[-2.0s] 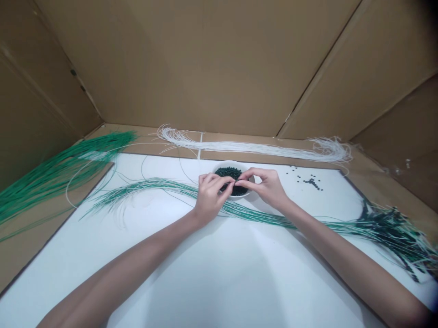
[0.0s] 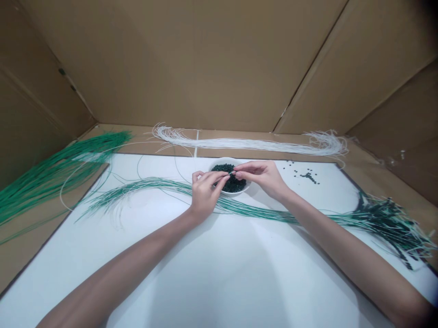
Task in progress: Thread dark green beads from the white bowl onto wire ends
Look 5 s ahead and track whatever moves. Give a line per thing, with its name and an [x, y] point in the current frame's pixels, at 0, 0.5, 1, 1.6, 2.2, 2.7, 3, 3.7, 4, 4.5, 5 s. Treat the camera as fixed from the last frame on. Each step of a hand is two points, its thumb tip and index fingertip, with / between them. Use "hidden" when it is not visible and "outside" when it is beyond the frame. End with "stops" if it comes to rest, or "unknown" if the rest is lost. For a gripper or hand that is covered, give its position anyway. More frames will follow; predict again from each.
right hand: [238, 175]/[235, 170] [239, 174]/[236, 170] [238, 176]/[233, 175] [238, 176]/[234, 169] [237, 176]/[235, 176] [237, 181]/[234, 178] [233, 182]/[234, 184] [241, 176]/[236, 171] [241, 176]/[238, 173] stops

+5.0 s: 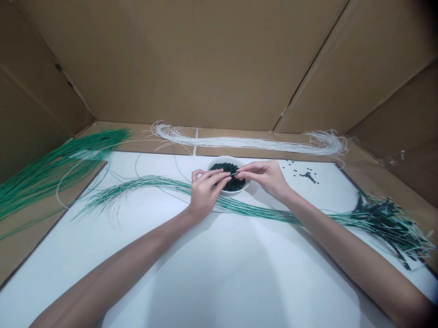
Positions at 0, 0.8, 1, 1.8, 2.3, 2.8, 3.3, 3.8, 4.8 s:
left hand: [228, 180]/[230, 176] [229, 183]/[233, 180] [229, 183]/[233, 180] [229, 182]/[232, 180] [228, 182]/[232, 180] [231, 184]/[233, 172] [232, 183]/[234, 178] [225, 158]/[238, 173] [228, 172]/[230, 173]
right hand: [240, 176]/[238, 173] [239, 177]/[234, 182] [239, 176]/[234, 181] [238, 175]/[235, 181] [236, 175]/[233, 179] [239, 178]/[233, 180] [240, 181]/[236, 180] [242, 175]/[239, 178] [236, 172]/[233, 174]

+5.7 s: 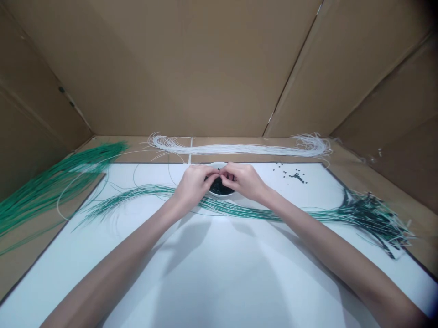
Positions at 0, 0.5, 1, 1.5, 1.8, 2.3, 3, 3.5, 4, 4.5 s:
left hand: [217, 176]/[220, 176] [215, 176]/[217, 177] [210, 178]/[212, 179] [212, 179]/[212, 180] [214, 182]/[216, 183] [215, 183]/[216, 184] stops
right hand: [224, 178]/[222, 179] [224, 173]/[222, 175] [220, 190]/[218, 188] [226, 180]/[219, 180] [227, 180]/[224, 179] [228, 176]/[224, 178] [227, 177]/[225, 179] [227, 177]/[225, 179] [227, 177]/[226, 179] [226, 181]/[223, 181]

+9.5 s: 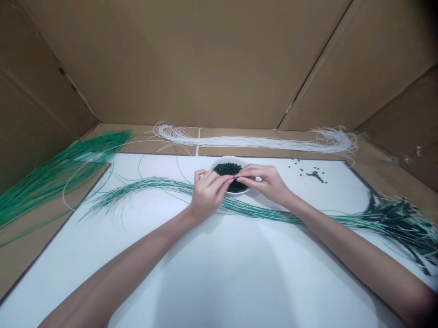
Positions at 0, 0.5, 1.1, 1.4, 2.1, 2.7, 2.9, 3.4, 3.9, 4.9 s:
right hand: [241, 180]/[235, 180] [240, 180]/[235, 179] [240, 180]/[235, 179] [241, 176]/[237, 176] [247, 169]/[239, 163] [244, 175]/[243, 170] stops

